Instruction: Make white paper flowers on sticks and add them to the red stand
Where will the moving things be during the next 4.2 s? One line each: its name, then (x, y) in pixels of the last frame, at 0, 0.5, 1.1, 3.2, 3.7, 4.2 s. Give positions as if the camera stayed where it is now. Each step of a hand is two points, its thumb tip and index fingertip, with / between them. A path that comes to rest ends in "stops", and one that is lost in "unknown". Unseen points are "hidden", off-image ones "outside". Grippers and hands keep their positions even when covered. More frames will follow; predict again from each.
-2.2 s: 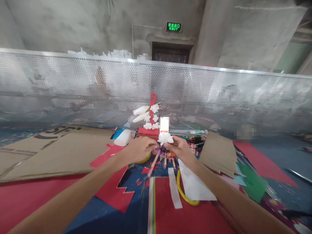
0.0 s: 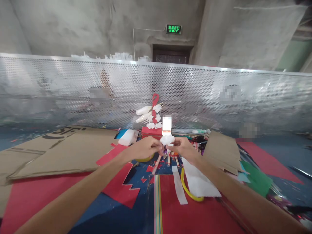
white paper flower on a stick: (167, 140) (168, 139) (168, 139) (166, 126) (158, 124) (162, 125)
left hand: (163, 148)/(164, 155) (158, 145)/(163, 147) (162, 147)/(165, 151) (152, 125)/(150, 129) (152, 125)/(152, 127) unknown
right hand: (167, 148)/(166, 145) (168, 145)/(167, 145) (170, 144)/(169, 144) (171, 127)/(170, 128) (163, 124)/(162, 124) (166, 127)/(165, 127)

